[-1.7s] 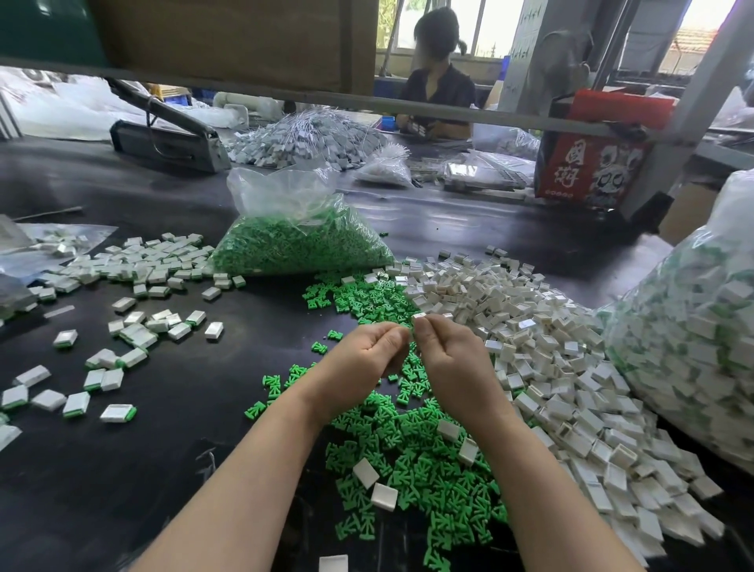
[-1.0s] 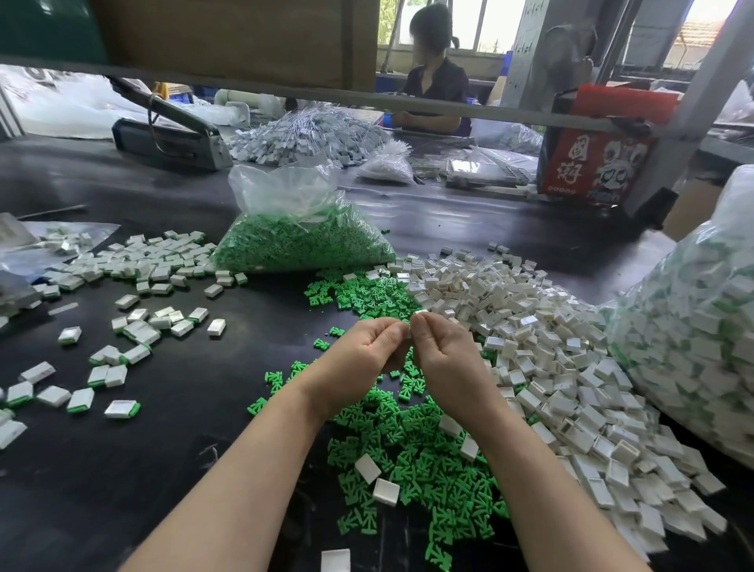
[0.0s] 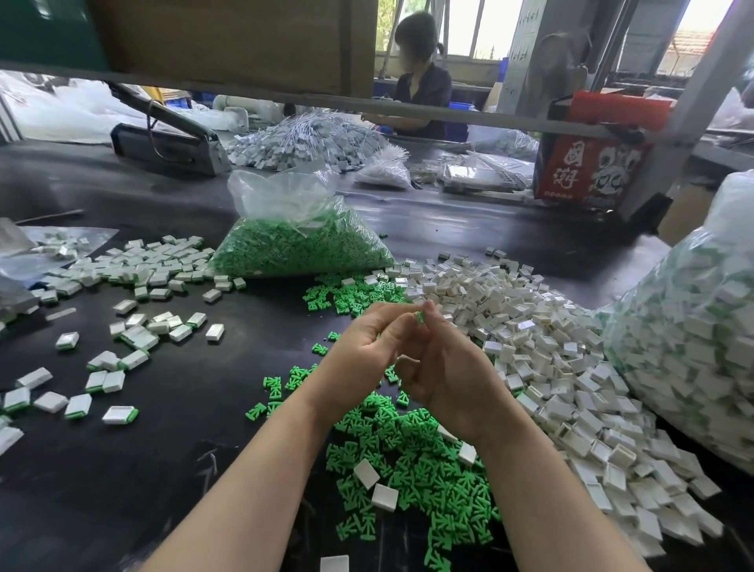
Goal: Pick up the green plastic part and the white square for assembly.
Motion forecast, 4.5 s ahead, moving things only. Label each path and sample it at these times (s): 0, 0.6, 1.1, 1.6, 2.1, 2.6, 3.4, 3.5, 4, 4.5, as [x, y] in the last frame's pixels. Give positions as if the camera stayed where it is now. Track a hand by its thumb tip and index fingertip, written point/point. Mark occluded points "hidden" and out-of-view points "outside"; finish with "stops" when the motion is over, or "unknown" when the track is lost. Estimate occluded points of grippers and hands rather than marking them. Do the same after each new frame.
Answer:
white plastic square shell: [416, 322] hidden hidden hidden hidden hidden hidden hidden hidden [407, 335]
left hand: [416, 315]/[433, 309] [415, 324]/[419, 333] [411, 327]/[414, 338] [410, 328]/[411, 335] [406, 331]/[403, 339] [406, 330]/[408, 343] [408, 330]/[413, 338] [411, 328]/[416, 339] [412, 330]/[415, 336] [413, 321]/[409, 335]
right hand: [422, 301]/[380, 333] [404, 310]/[377, 338] [401, 316]/[387, 356] [400, 315]/[389, 363] [398, 318]/[382, 357] [402, 310]/[377, 371] [405, 313]/[388, 366] [404, 312]/[397, 369] [401, 311]/[407, 368] [422, 302]/[399, 365]

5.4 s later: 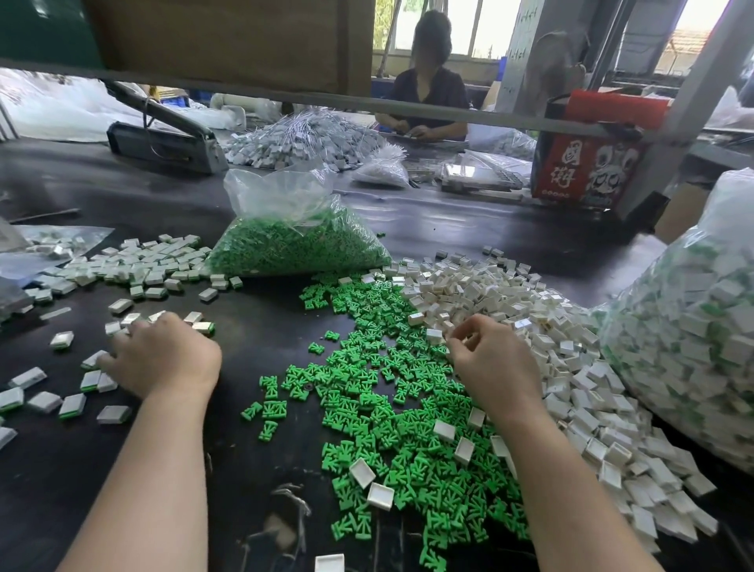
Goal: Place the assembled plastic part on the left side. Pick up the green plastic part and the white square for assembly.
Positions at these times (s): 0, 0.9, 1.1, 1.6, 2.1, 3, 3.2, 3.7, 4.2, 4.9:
white plastic square shell: hidden [428, 337] [423, 337] [409, 328] [391, 317] [388, 309] [388, 308] [402, 308] [402, 315] [405, 319]
left hand: [187, 341]/[163, 333] [404, 333]/[394, 357] [400, 364]/[408, 348] [415, 334]/[410, 334] [406, 326]/[406, 315] [396, 313]/[405, 301] [389, 295]/[406, 310] [402, 312]/[417, 302] [403, 317]/[404, 316] [405, 319]/[403, 326]
right hand: [446, 334]/[445, 338] [424, 330]/[430, 325] [417, 334]/[422, 329] [403, 334]/[409, 322] [384, 375]/[385, 361] [416, 322]/[414, 307] [419, 320]/[421, 304] [420, 313]/[423, 301] [419, 314]/[420, 304] [415, 320]/[417, 311]

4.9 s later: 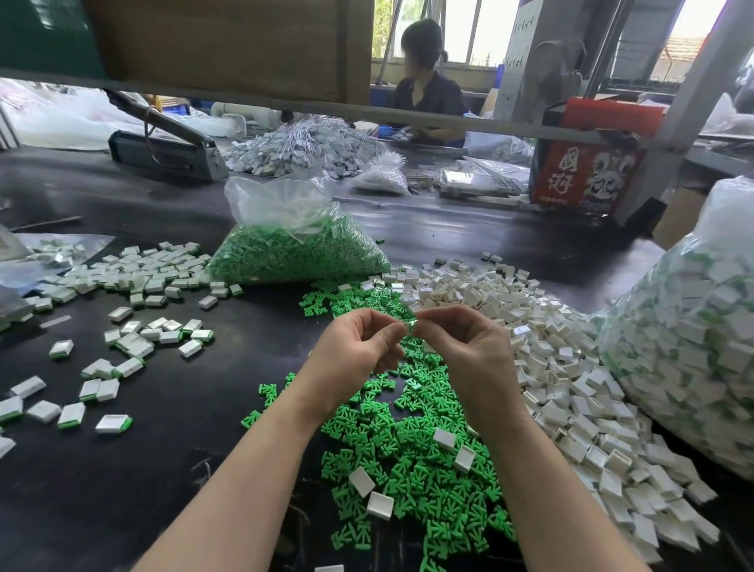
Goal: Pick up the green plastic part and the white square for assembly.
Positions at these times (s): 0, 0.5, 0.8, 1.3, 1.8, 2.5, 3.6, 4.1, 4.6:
left hand: [404, 326]/[402, 333] [401, 332]/[398, 355] [413, 334]/[414, 357] [411, 331]/[415, 355] [417, 334]/[429, 353] [413, 327]/[421, 350] [403, 333]/[408, 354] [407, 330]/[416, 353] [410, 339]/[413, 365]
right hand: [414, 327]/[416, 318] [413, 327]/[411, 360] [412, 326]/[409, 367] [414, 322]/[406, 374] [416, 322]/[411, 376] [419, 321]/[410, 367] [415, 330]/[421, 362] [413, 324]/[412, 360] [414, 330]/[414, 376]

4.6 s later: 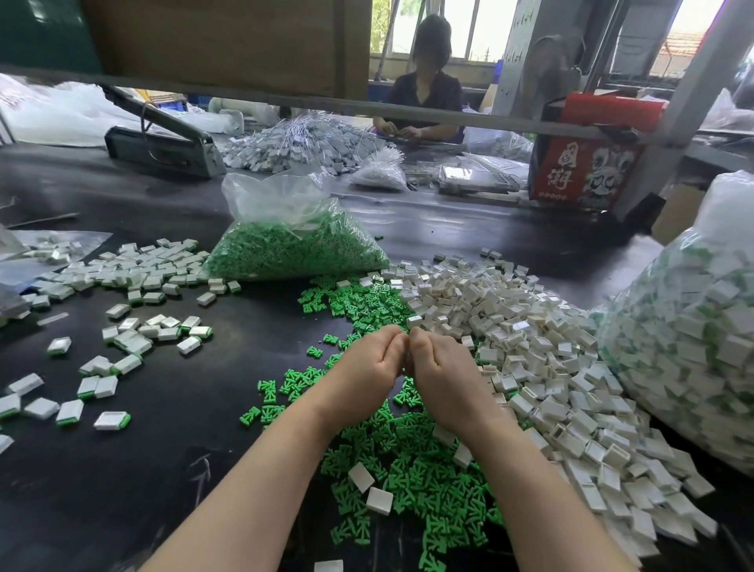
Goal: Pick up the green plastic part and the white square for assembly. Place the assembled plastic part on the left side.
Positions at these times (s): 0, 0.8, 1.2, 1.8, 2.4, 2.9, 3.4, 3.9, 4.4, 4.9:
white plastic square shell: hidden hidden [407, 320] hidden hidden hidden [392, 317] [293, 329] [218, 338] [218, 338]
green plastic clip: hidden hidden [412, 312] hidden hidden hidden [393, 304] [300, 322] [229, 336] [229, 336]
left hand: [408, 335]/[412, 361] [414, 332]/[427, 353] [407, 317]/[421, 318] [397, 325]/[406, 331] [403, 322]/[420, 329] [401, 321]/[414, 334] [392, 311]/[406, 313] [208, 335]/[191, 331] [371, 326]/[371, 315] [407, 332]/[399, 313]
right hand: [413, 326]/[413, 371] [407, 325]/[407, 374] [433, 300]/[395, 348] [397, 312]/[364, 336] [392, 316]/[371, 351] [396, 313]/[374, 355] [418, 309]/[394, 345] [448, 331]/[452, 338] [440, 351]/[416, 341] [399, 338]/[403, 297]

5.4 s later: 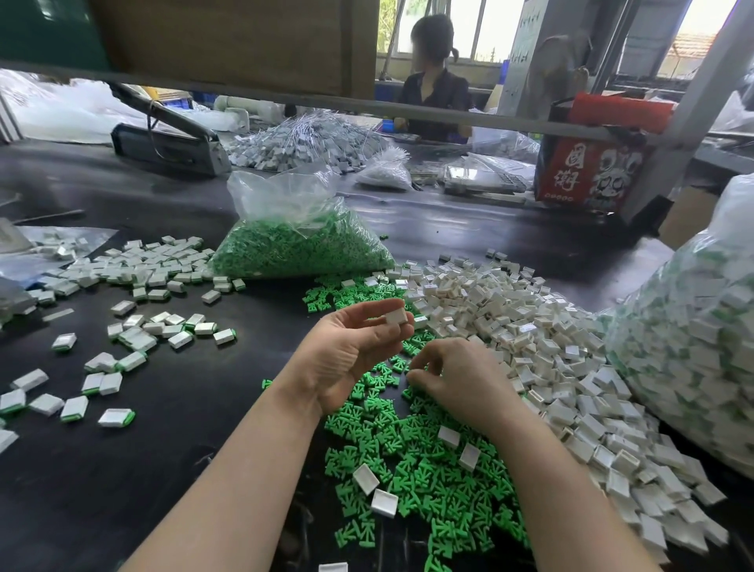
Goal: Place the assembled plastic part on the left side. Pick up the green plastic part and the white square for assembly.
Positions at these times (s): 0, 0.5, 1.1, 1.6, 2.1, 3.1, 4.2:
white plastic square shell: [396, 317] [392, 308] [396, 310] [409, 313] [414, 313] [408, 305] [407, 307]
green plastic clip: hidden [418, 321] [435, 308] [425, 308] [423, 306] [428, 302] [420, 305]
left hand: [401, 333]/[407, 306] [384, 305]/[403, 307] [391, 307]/[404, 313] [406, 315]/[414, 316] [415, 310]/[413, 312] [404, 306]/[407, 306] [400, 304]/[407, 300]
right hand: [405, 368]/[408, 367] [425, 327]/[422, 318] [431, 318]/[435, 309] [427, 309]/[427, 300] [429, 303]/[431, 300] [434, 301]/[432, 297] [426, 308]/[422, 293]

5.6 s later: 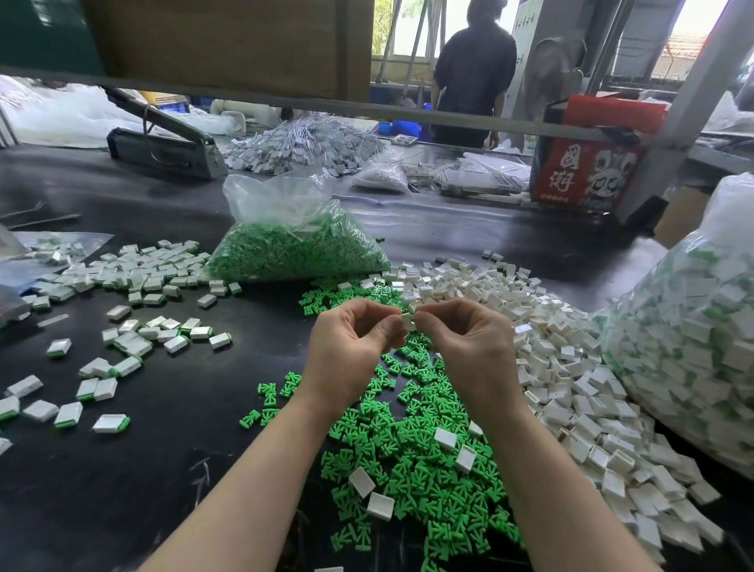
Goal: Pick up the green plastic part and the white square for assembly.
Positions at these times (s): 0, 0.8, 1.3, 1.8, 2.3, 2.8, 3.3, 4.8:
left hand: [403, 318]/[402, 317] [398, 323]/[400, 350] [401, 329]/[411, 355] [405, 345]/[408, 364] [404, 346]/[404, 372] [404, 339]/[401, 367] [401, 311]/[414, 335] [404, 331]/[416, 353]
right hand: [415, 315]/[416, 311] [404, 323]/[403, 337] [407, 327]/[414, 358] [405, 347]/[419, 373] [400, 346]/[410, 373] [395, 356]/[403, 367] [425, 299]/[405, 340] [406, 322]/[402, 355]

